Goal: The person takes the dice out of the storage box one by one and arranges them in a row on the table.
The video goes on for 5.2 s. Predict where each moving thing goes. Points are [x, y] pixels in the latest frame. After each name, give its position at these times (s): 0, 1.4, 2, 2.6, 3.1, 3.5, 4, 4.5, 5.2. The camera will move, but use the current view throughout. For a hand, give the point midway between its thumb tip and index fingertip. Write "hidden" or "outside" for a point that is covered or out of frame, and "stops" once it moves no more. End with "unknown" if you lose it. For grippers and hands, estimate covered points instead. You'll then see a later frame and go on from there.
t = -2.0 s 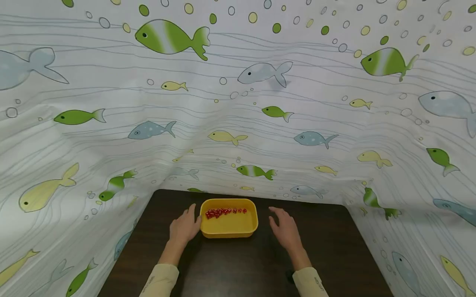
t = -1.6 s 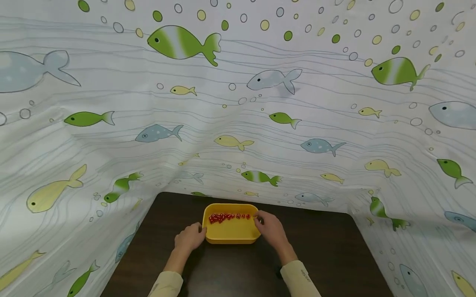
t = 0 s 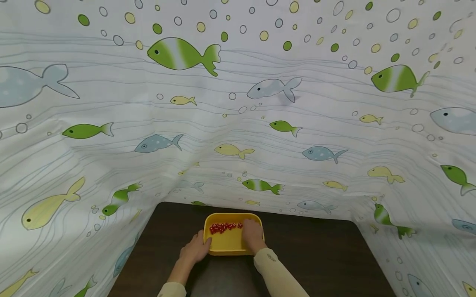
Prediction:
red die with white dots: hidden hidden [267, 213] [271, 226] [270, 229] [270, 232] [269, 232] hidden hidden
right hand: [241, 231] [240, 222] [261, 214] [265, 229] [264, 234] [264, 236] [264, 236] [263, 225] [243, 225]

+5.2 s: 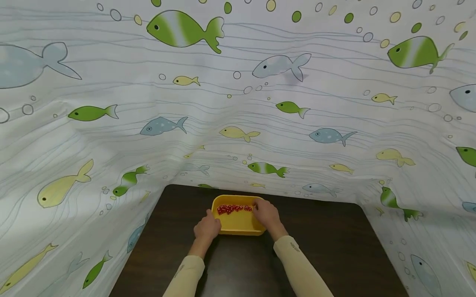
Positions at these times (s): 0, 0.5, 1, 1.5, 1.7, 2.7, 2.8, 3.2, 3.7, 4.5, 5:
red die with white dots: [250, 209] [250, 209] hidden hidden hidden [252, 207] [254, 205] [263, 203] [278, 206] [280, 216] [277, 216]
right hand: [248, 209] [252, 211] [247, 211] [245, 211] [245, 210] [248, 210] [249, 208] [258, 206] [272, 209] [275, 220] [273, 220]

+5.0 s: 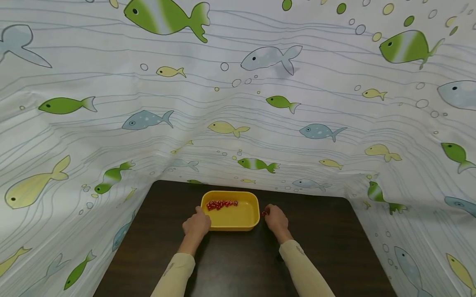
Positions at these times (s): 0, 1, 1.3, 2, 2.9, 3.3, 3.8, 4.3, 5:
red die with white dots: [231, 203] [231, 203] [231, 203] hidden [232, 208] [238, 204] [260, 194] [275, 200] [273, 211]
right hand: [262, 215] [243, 201] [233, 206] [224, 207] [228, 211] [233, 209] [254, 197] [269, 204] [268, 215]

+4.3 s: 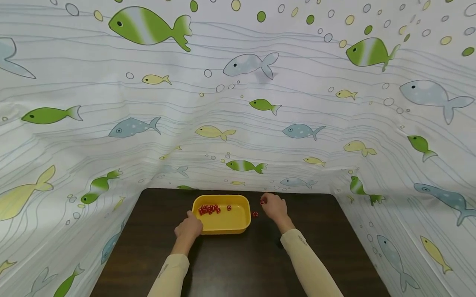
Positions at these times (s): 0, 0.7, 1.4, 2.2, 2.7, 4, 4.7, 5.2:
red die with white dots: [264, 200] [262, 211] stops
right hand: [258, 204] [258, 214] [256, 215] [257, 207] [236, 198] [222, 215] [221, 214] [230, 208]

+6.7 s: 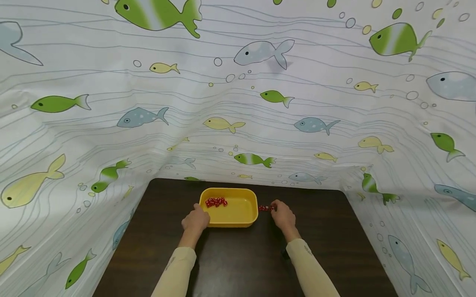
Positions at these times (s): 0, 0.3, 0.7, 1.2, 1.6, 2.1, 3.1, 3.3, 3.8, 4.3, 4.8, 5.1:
right hand: [268, 209] [268, 209] [268, 209] [270, 202] [261, 195] [241, 196] [227, 207] [226, 205] [222, 209] [219, 211] [221, 212] [226, 207]

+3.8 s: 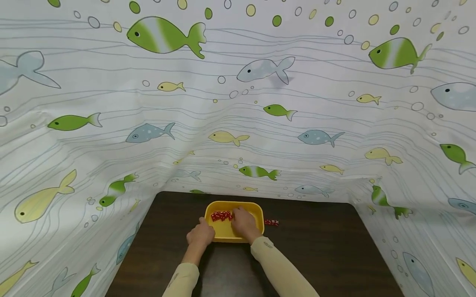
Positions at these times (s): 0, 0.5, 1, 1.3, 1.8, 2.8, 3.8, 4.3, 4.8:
red die with white dots: [231, 217] [230, 218] [233, 217] [238, 213] [247, 210] [274, 211] [285, 220] [282, 219] [281, 221]
right hand: [228, 221] [225, 223] [227, 224] [231, 219] [240, 214] [267, 215] [279, 223] [278, 223] [279, 219]

